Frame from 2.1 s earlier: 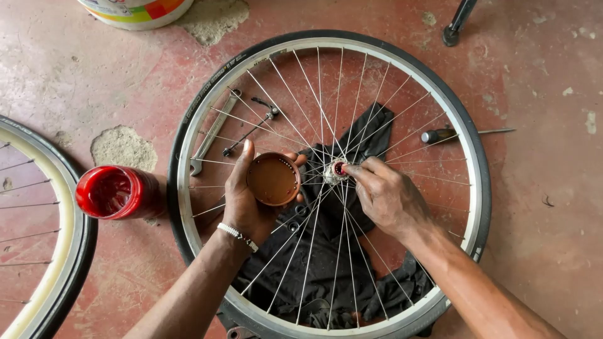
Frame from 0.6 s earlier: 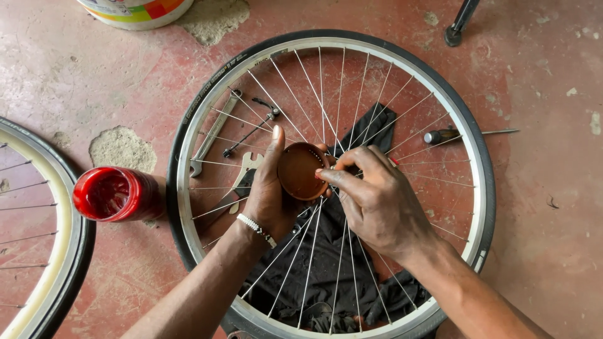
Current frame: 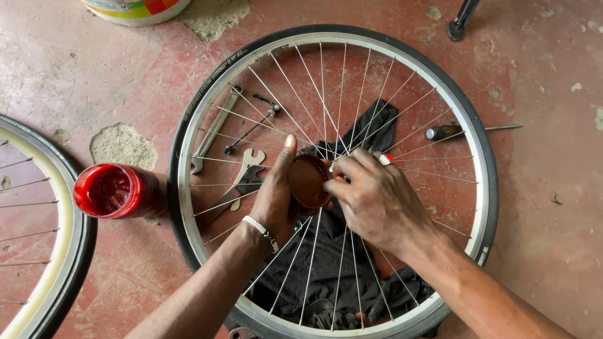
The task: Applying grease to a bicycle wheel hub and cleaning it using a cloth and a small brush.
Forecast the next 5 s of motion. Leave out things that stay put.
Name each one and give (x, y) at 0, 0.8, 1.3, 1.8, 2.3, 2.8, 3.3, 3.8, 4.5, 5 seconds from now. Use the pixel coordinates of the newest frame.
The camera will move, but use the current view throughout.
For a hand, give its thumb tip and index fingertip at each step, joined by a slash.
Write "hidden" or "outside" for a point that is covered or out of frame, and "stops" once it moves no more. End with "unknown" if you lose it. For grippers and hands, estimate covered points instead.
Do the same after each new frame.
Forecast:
round brown jar lid: (309, 182) (296, 185) (295, 187) (296, 186) (307, 184) (310, 183) (311, 187) (304, 188) stops
left hand: (291, 136)/(331, 163) (272, 144)/(315, 163) (270, 147)/(314, 165) (273, 147)/(316, 165) (282, 144)/(327, 162) (287, 141)/(327, 165) (288, 144)/(331, 169) (277, 147)/(321, 170) (280, 150)/(321, 173) (281, 152)/(322, 173)
right hand: (341, 183)/(341, 195) (368, 173)/(365, 154) (375, 178)/(355, 166) (370, 179)/(354, 177) (352, 182)/(334, 175) (337, 187)/(337, 198) (348, 185)/(344, 169) (372, 177)/(356, 168) (371, 187)/(360, 182) (380, 181)/(362, 168)

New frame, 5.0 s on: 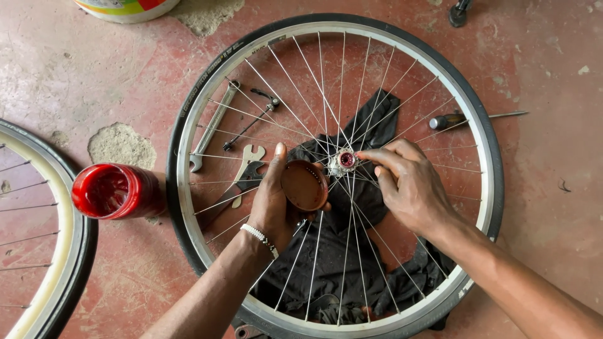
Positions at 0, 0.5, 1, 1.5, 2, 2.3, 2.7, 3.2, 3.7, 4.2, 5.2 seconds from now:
bicycle wheel with silver rim and black tire: (341, 165) (341, 165) (341, 165) (341, 165) (341, 165) (341, 165) (341, 165) (341, 165) (341, 165) (340, 167) (489, 49)
round brown jar lid: (304, 186) (305, 186) (303, 186) (303, 186) (302, 187) (301, 189) (297, 191) (292, 192) (289, 194) (250, 209) hidden
left hand: (279, 146)/(321, 167) (279, 147)/(322, 168) (277, 148)/(321, 168) (278, 148)/(320, 168) (276, 148)/(319, 168) (274, 151)/(316, 170) (269, 154)/(311, 172) (262, 158)/(306, 172) (258, 160)/(303, 172) (205, 174)/(268, 173) unknown
right hand: (381, 173)/(362, 160) (380, 179)/(355, 163) (368, 179)/(351, 162) (362, 192)/(348, 164) (366, 190)/(353, 160) (367, 196)/(356, 180) (354, 180)/(350, 175) (360, 178)/(355, 128) (361, 170)/(356, 130) (278, 330)/(297, 285) unknown

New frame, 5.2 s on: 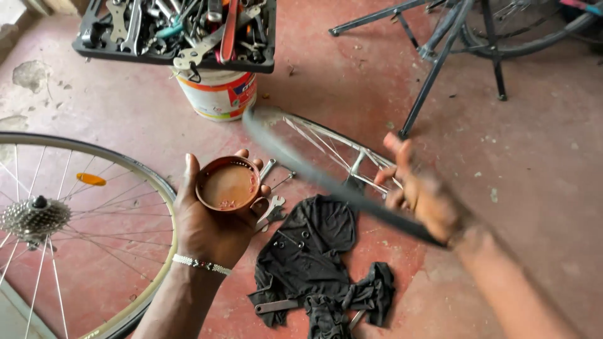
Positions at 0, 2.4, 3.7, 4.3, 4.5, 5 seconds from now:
bicycle wheel with silver rim and black tire: (353, 179) (332, 201) stops
round brown jar lid: (228, 185) (300, 216) (251, 238) (298, 222) stops
left hand: (189, 154)/(245, 155) (286, 209)/(299, 198) (213, 226)/(242, 210) (283, 211)/(295, 203) (274, 206)/(299, 204) (270, 207)/(297, 206)
right hand: (410, 148)/(388, 139) (350, 260)/(338, 275) (221, 219)/(214, 208) (305, 226)/(302, 216) (294, 230)/(294, 217) (285, 236)/(286, 221)

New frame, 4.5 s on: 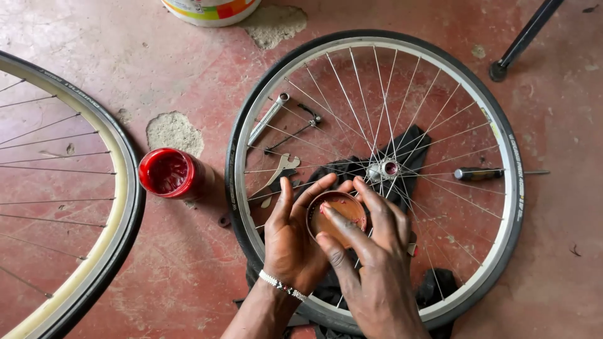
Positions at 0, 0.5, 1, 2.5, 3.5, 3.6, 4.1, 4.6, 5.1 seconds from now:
round brown jar lid: (336, 219) (327, 221) (331, 229) (331, 238) (322, 246) (320, 247) (318, 248) (323, 251) (323, 251)
left hand: (285, 179)/(334, 179) (277, 180)/(330, 182) (286, 183)/(334, 188) (297, 194)/(337, 199) (296, 205)/(327, 211) (294, 205)/(325, 212) (293, 208)/(323, 214) (298, 209)/(327, 216) (300, 211)/(328, 217)
right hand: (324, 238)/(325, 208) (303, 244)/(306, 212) (348, 235)/(351, 219) (358, 229)/(358, 214) (407, 191)/(405, 164) (407, 192)/(402, 164) (404, 192)/(394, 168) (396, 198)/(393, 173) (389, 189)/(394, 166)

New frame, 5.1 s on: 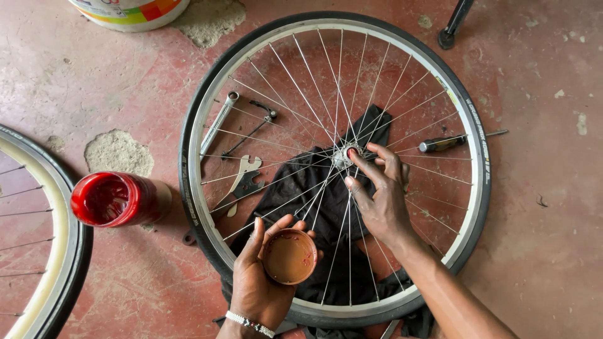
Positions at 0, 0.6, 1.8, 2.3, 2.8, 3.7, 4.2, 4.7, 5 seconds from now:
bicycle wheel with silver rim and black tire: (344, 159) (344, 159) (344, 159) (344, 159) (344, 159) (344, 159) (347, 158) (360, 165) (341, 193)
round brown jar lid: (289, 256) (297, 228) (296, 227) (295, 232) (292, 234) (256, 272) (277, 302) (235, 224) (214, 175)
left hand: (257, 219)/(290, 219) (265, 196)/(297, 190) (270, 211)/(288, 183) (271, 213)/(289, 188) (267, 212)/(288, 192) (235, 246)/(258, 234) (258, 273)/(275, 256) (219, 197)/(239, 183) (200, 150)/(219, 139)
right hand: (348, 178)/(351, 153) (353, 186)/(346, 166) (292, 240)/(286, 220) (301, 230)/(314, 223) (316, 222)/(321, 214) (342, 203)/(361, 181) (368, 168)/(378, 164) (387, 183)/(388, 183) (344, 208)/(351, 199)

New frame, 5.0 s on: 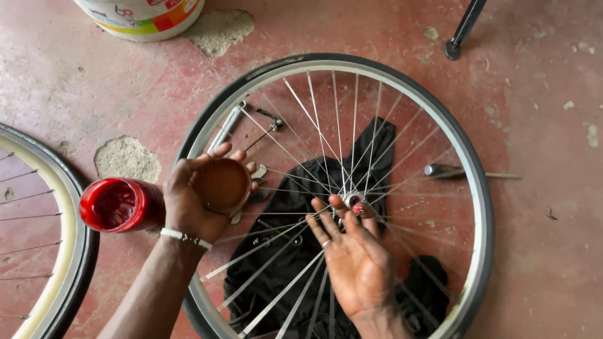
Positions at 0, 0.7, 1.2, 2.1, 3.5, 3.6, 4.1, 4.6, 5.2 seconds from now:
round brown jar lid: (221, 186) (266, 234) (277, 246) (284, 248) (287, 248) (288, 249) (290, 249) (298, 234) (308, 230)
left hand: (208, 160)/(227, 150) (251, 209)/(273, 194) (263, 219)/(285, 205) (267, 219)/(292, 202) (271, 221)/(293, 208) (272, 221)/(294, 208) (273, 221)/(296, 207) (279, 206)/(301, 194) (292, 206)/(310, 194)
right hand: (350, 221)/(356, 212) (362, 229)/(359, 208) (371, 229)/(361, 214) (354, 224)/(357, 212) (352, 239)/(358, 210) (350, 239)/(355, 211) (361, 239)/(365, 210) (345, 235)/(352, 213) (300, 237)/(303, 209)

